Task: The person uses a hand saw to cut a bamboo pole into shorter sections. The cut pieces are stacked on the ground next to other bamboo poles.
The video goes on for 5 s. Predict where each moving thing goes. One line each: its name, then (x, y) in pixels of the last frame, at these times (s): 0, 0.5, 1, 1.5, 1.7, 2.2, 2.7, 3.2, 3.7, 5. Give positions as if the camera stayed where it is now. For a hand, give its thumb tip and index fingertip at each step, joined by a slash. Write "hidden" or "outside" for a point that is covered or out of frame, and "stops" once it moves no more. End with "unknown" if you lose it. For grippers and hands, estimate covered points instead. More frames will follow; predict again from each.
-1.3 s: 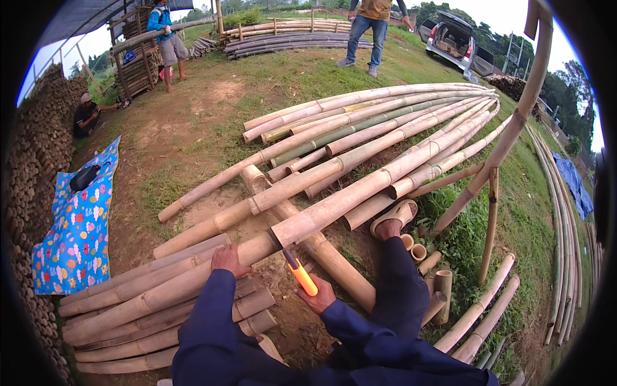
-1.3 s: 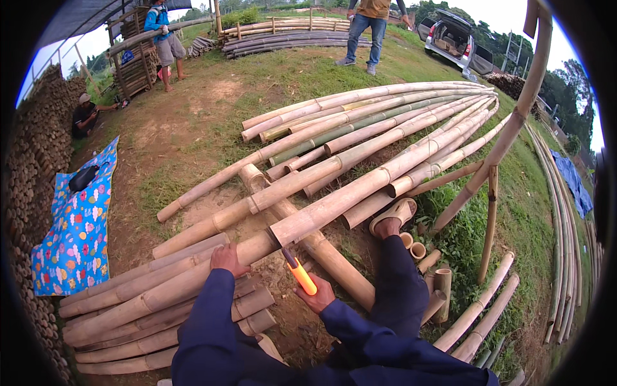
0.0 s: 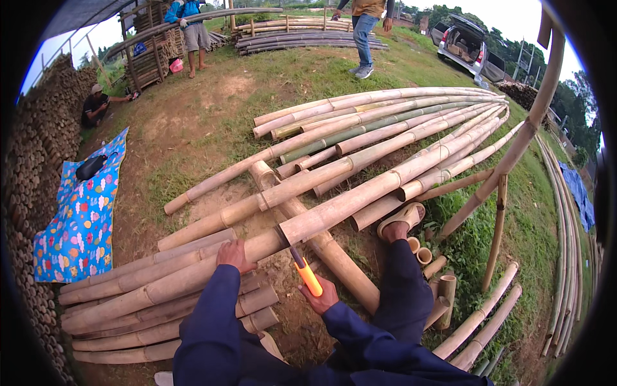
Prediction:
hand saw with orange handle: (296, 255) (334, 307) (332, 305) (336, 311) (303, 261) (301, 258) (309, 276) (305, 265) (312, 274) (311, 308)
long thick pale bamboo pole: (302, 226) (305, 227) (305, 227) (306, 227) (308, 226) (306, 227) (303, 226) (307, 224) (307, 226) (295, 245)
left hand: (254, 264)/(240, 245) (255, 265)/(241, 245) (254, 266)/(240, 245) (254, 267)/(241, 244) (255, 265)/(242, 242) (257, 266)/(243, 245) (253, 270)/(240, 248) (251, 265)/(240, 245) (254, 267)/(240, 245) (249, 177)/(241, 193)
right hand: (298, 286)/(304, 280) (343, 342)/(346, 331) (338, 337)/(340, 330) (342, 339)/(342, 330) (309, 293)/(316, 295) (304, 290)/(312, 293) (316, 308)/(321, 309) (311, 297)/(317, 298) (317, 306)/(323, 306) (329, 339)/(319, 331)

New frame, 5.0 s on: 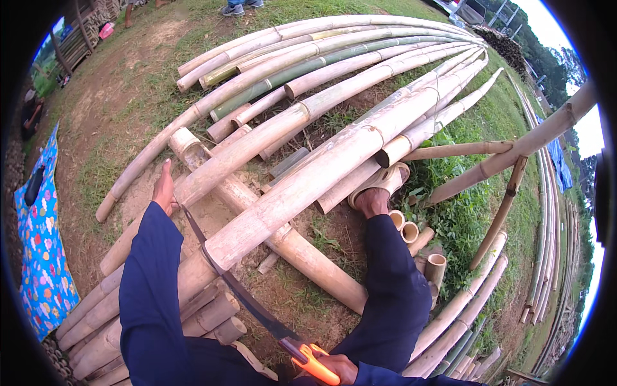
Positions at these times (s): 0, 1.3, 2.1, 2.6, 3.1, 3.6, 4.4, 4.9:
hand saw with orange handle: (278, 333) (283, 322) (287, 321) (284, 319) (284, 323) (286, 320) (262, 296) (254, 286)
long thick pale bamboo pole: (246, 232) (247, 207) (254, 209) (250, 207) (248, 208) (248, 210) (252, 209) (257, 208)
left hand: (168, 158)/(168, 176) (210, 279)/(178, 248) (206, 280)/(184, 254) (204, 277)/(182, 251) (202, 277)/(180, 253) (202, 277)/(181, 252) (201, 279)/(180, 255) (202, 281)/(181, 258)
right hand: (305, 370)/(293, 359) (295, 358)/(304, 352) (299, 358)/(305, 349) (298, 356)/(303, 348) (298, 357)/(302, 349) (299, 354)/(304, 348) (279, 333)/(289, 332) (266, 326)/(277, 324)

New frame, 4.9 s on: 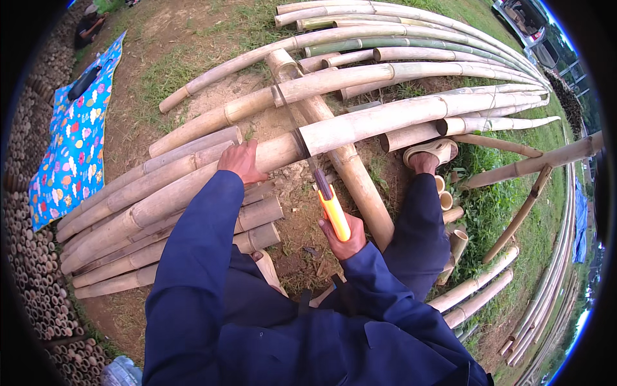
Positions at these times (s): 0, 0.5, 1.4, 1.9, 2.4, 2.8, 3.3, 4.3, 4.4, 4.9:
hand saw with orange handle: (321, 181) (305, 193) (331, 247) (322, 222) (294, 165) (292, 169) (292, 169) (292, 171) (299, 188) (311, 207)
long thick pale bamboo pole: (326, 134) (307, 144) (312, 142) (318, 138) (311, 137) stops
left hand: (261, 176)/(249, 150) (246, 187)/(235, 159) (251, 182)/(237, 158) (256, 178)/(242, 152) (251, 179)/(237, 153) (250, 180)/(235, 152) (250, 179)/(235, 152) (247, 179)/(234, 149) (248, 181)/(236, 153) (247, 182)/(234, 155)
right hand: (319, 222)/(327, 225) (309, 233)/(315, 233) (331, 282)/(334, 281) (327, 268)/(331, 261) (293, 206)/(301, 206) (290, 207)/(299, 207) (290, 208)/(298, 208) (288, 209)/(300, 209) (297, 227)/(307, 229) (312, 252)/(319, 253)

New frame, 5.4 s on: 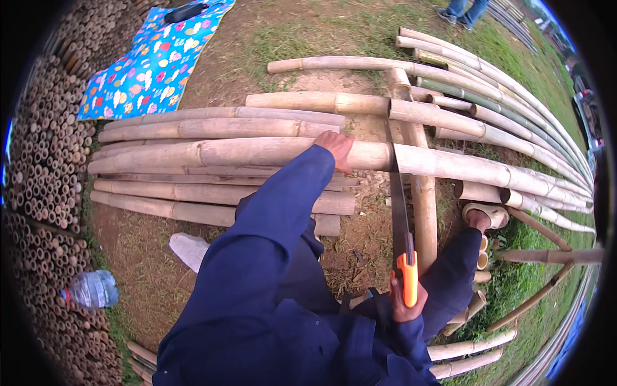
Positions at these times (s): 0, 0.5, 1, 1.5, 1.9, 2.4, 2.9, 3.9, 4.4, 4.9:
hand saw with orange handle: (406, 241) (408, 256) (399, 265) (398, 262) (395, 254) (397, 256) (395, 243) (391, 196) (394, 215) (396, 235)
long thick pale bamboo pole: (418, 161) (416, 158) (405, 158) stops
left hand: (346, 171)/(343, 144) (344, 171)/(339, 145) (335, 170)/(334, 143) (335, 168)/(332, 142) stops
right hand: (393, 273)/(393, 271) (398, 289)/(398, 285) (386, 299)/(391, 290) (387, 286)/(389, 281) (383, 285)/(388, 277) (385, 282)/(390, 272) (385, 263)/(389, 261) (378, 238)/(382, 241) (382, 254)/(385, 256) (384, 268)/(387, 267)

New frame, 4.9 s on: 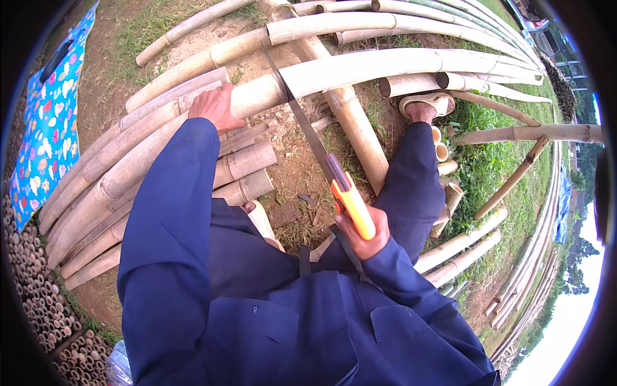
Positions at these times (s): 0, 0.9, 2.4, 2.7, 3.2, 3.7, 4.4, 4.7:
hand saw with orange handle: (333, 169) (323, 152) (340, 179) (307, 100) (305, 111) (304, 101) (345, 206) (316, 131)
right hand: (333, 211)/(336, 208) (325, 197)/(331, 196) (339, 220)/(341, 215) (308, 151)/(318, 159) (308, 160)/(318, 169) (307, 153)/(316, 160) (345, 237)/(343, 219) (318, 182)/(323, 183)

